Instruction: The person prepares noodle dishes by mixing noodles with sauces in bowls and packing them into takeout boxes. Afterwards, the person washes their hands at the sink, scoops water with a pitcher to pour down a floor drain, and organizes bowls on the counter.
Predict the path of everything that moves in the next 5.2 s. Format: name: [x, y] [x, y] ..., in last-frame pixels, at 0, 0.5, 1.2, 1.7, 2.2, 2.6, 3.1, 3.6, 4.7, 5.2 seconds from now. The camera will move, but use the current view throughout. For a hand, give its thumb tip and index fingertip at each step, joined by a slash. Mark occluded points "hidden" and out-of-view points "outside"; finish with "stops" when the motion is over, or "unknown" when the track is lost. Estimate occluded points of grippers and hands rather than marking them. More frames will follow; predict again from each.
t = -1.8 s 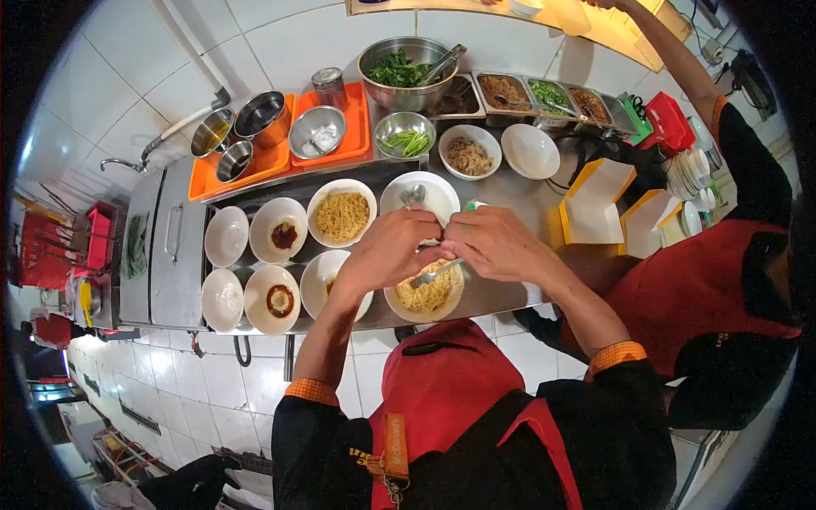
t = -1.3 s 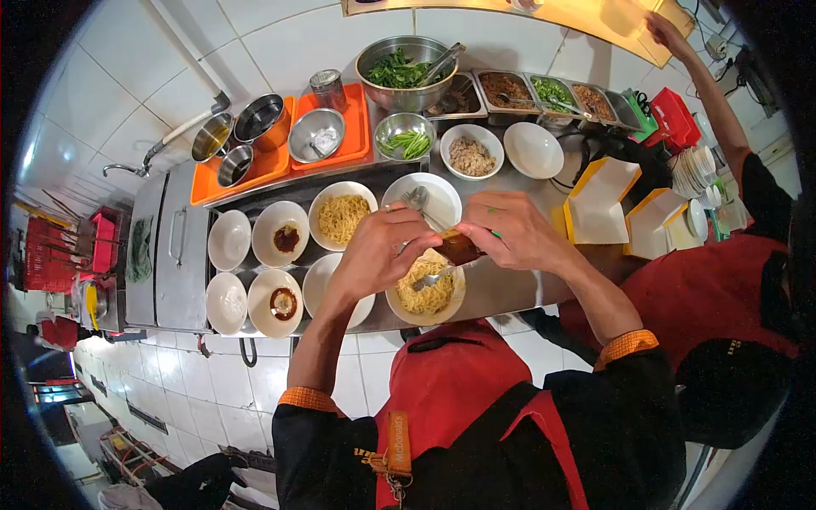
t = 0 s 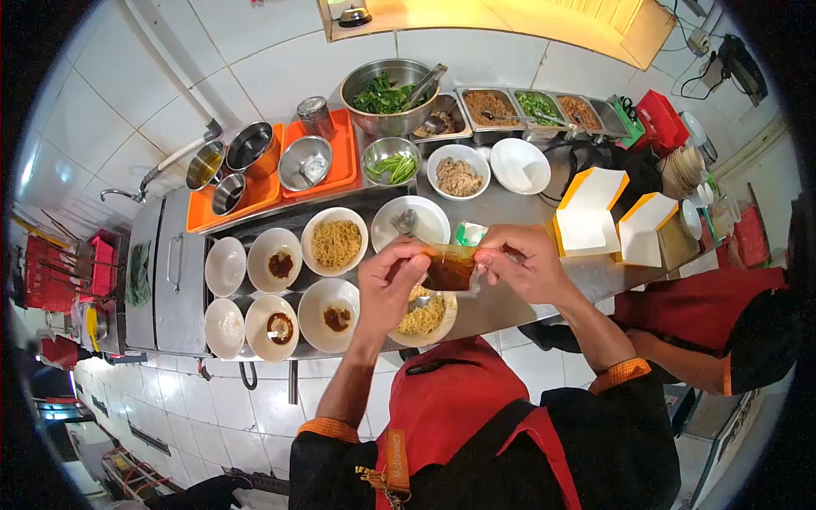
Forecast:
clear packet of dark sauce: [450, 269] [431, 279] [411, 314] [417, 316] [409, 312] [413, 311] [410, 303] [416, 322] [434, 324] [433, 317]
left hand: [426, 258]/[430, 251] [431, 273]/[431, 264] [406, 312]/[405, 309] [410, 315]/[412, 307] [409, 321]/[411, 311] [410, 321]/[410, 304] [398, 307]/[398, 301] [399, 320]/[405, 318] [435, 313]/[440, 311] [430, 311]/[438, 308]
right hand: [481, 260]/[480, 262] [443, 269]/[445, 259] [413, 307]/[425, 305] [419, 304]/[432, 307] [414, 312]/[422, 307] [415, 297]/[425, 300] [434, 276]/[438, 281] [443, 291]/[443, 297] [430, 294]/[435, 289] [428, 290]/[431, 285]

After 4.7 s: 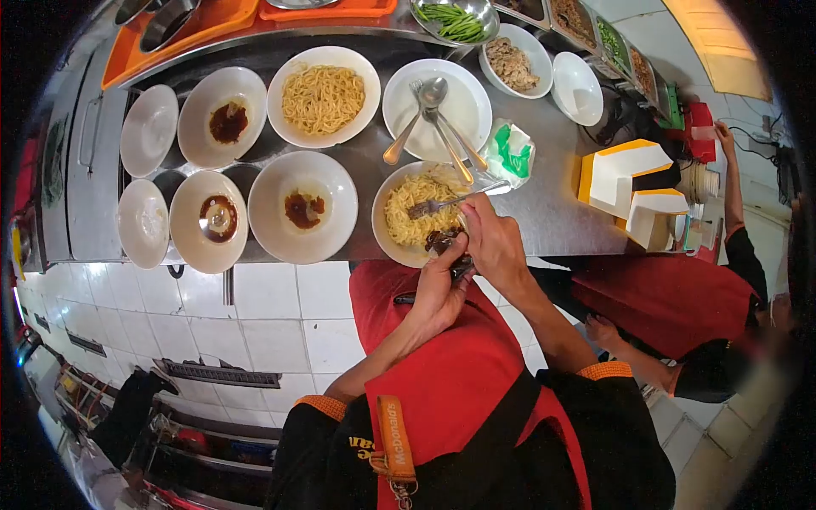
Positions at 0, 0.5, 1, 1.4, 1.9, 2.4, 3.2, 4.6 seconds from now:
clear packet of dark sauce: [456, 252] [459, 243] [451, 238] [449, 238] [448, 235] [459, 233] [453, 235] [460, 224]
left hand: [459, 236]/[461, 233] [452, 231]/[460, 228] [465, 252]/[471, 247] [459, 242]/[469, 243] [457, 235]/[466, 236] [470, 251]/[477, 252] [449, 232]/[460, 246] [466, 237]/[475, 242]
right hand: [464, 211]/[471, 207] [465, 207]/[470, 201] [468, 194]/[473, 191] [467, 198]/[470, 196] [464, 203]/[468, 198] [478, 190]/[482, 187] [460, 209]/[465, 202] [477, 196]/[482, 193]

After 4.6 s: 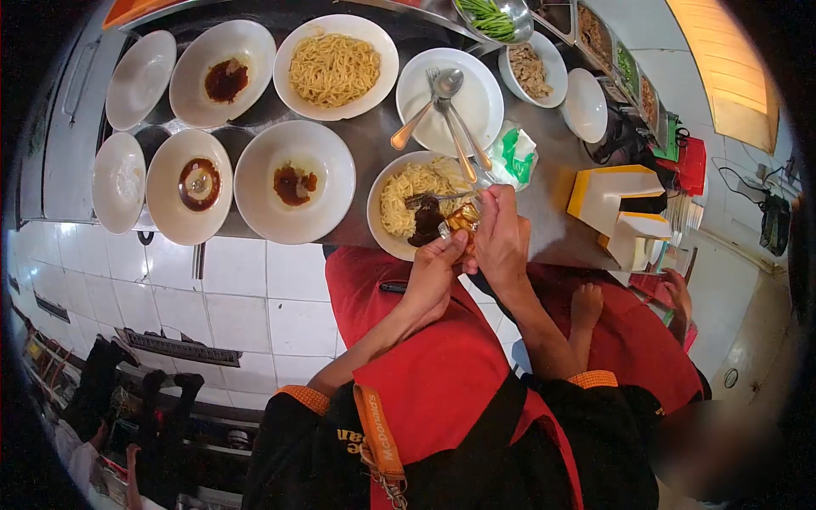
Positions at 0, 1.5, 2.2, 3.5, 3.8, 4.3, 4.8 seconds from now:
clear packet of dark sauce: [462, 222] [460, 290] [263, 253] [280, 219] [172, 231] [157, 210] [221, 175]
white bowl of plain noodles: [335, 68] [335, 68] [335, 68] [335, 68] [336, 66] [376, 28] [605, 237]
gold-handled fork: [467, 136] [448, 112] [485, 142] [474, 128] stops
left hand: [465, 236]/[473, 242] [432, 293]/[444, 281] [259, 261]/[256, 249] [260, 227]/[272, 221] [162, 241]/[180, 235] [137, 216]/[164, 207] [202, 175]/[225, 184]
right hand: [484, 196]/[489, 194] [463, 115]/[470, 116] [524, 163]/[523, 157] [412, 126]/[409, 117] [357, 113]/[372, 114] [406, 76]/[398, 79] [580, 248]/[573, 240]

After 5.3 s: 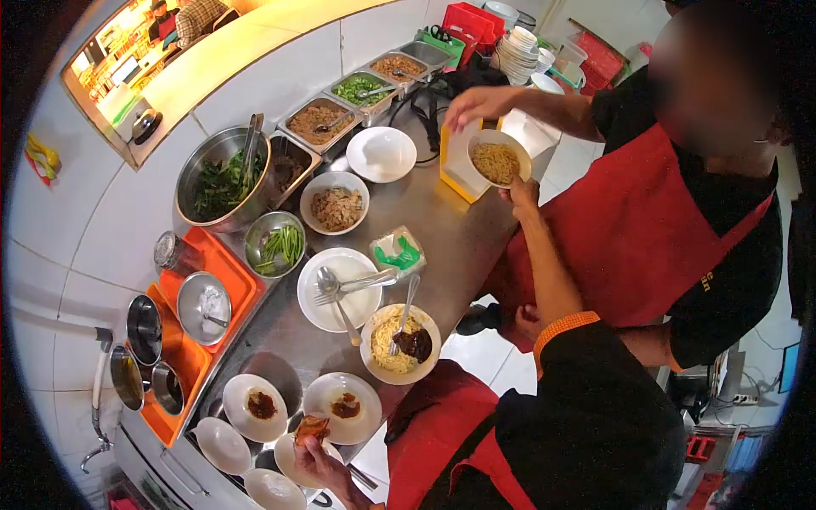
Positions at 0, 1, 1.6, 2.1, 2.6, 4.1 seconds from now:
clear packet of dark sauce: [311, 430] [313, 443] [303, 468] [302, 467] [302, 460] [322, 466]
white bowl of plain noodles: [497, 159] [522, 157] stops
silver fork: [405, 310] [405, 310] [405, 310] [405, 310] [395, 329] [421, 318]
left hand: [305, 440]/[315, 431] [310, 452]/[316, 444] [305, 476]/[310, 468] [300, 475]/[306, 467] [297, 468]/[306, 460] [321, 477]/[326, 466]
right hand: [514, 173]/[507, 178] [390, 282]/[389, 275] [392, 278]/[389, 274] [380, 298]/[379, 295] [415, 319]/[408, 309] [446, 313]/[437, 307]

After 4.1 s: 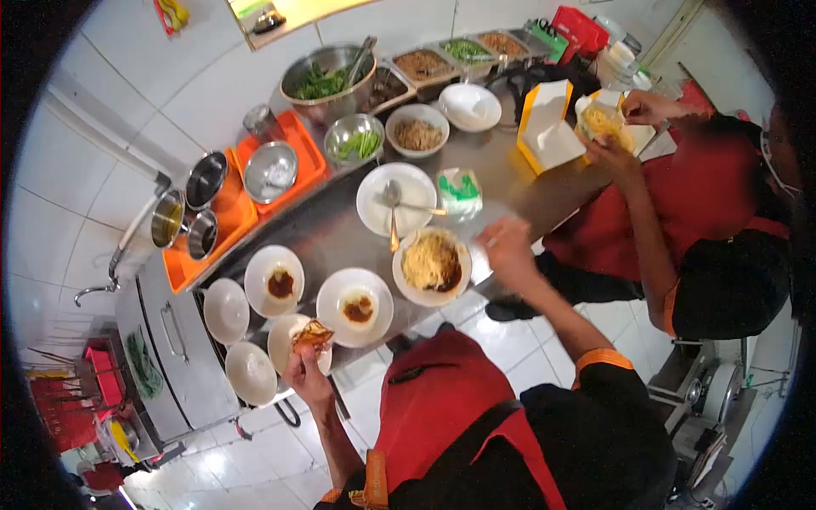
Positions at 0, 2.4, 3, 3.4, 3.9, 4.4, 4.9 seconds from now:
clear packet of dark sauce: [311, 337] [301, 300] [301, 326] [305, 325] [309, 322] [308, 327] [304, 328]
silver fork: [462, 245] hidden [437, 248] [439, 253] [444, 266] [444, 267] [443, 255]
left hand: [303, 345]/[315, 340] [287, 319]/[292, 306] [295, 335]/[302, 330] [300, 334]/[307, 328] [304, 332]/[313, 326] [303, 337]/[312, 333] [299, 336]/[307, 330]
right hand: [486, 248]/[479, 240] [455, 234]/[445, 225] [455, 249]/[455, 244] [467, 252]/[456, 246] [468, 267]/[463, 263] [471, 267]/[462, 262] [473, 262]/[464, 255]

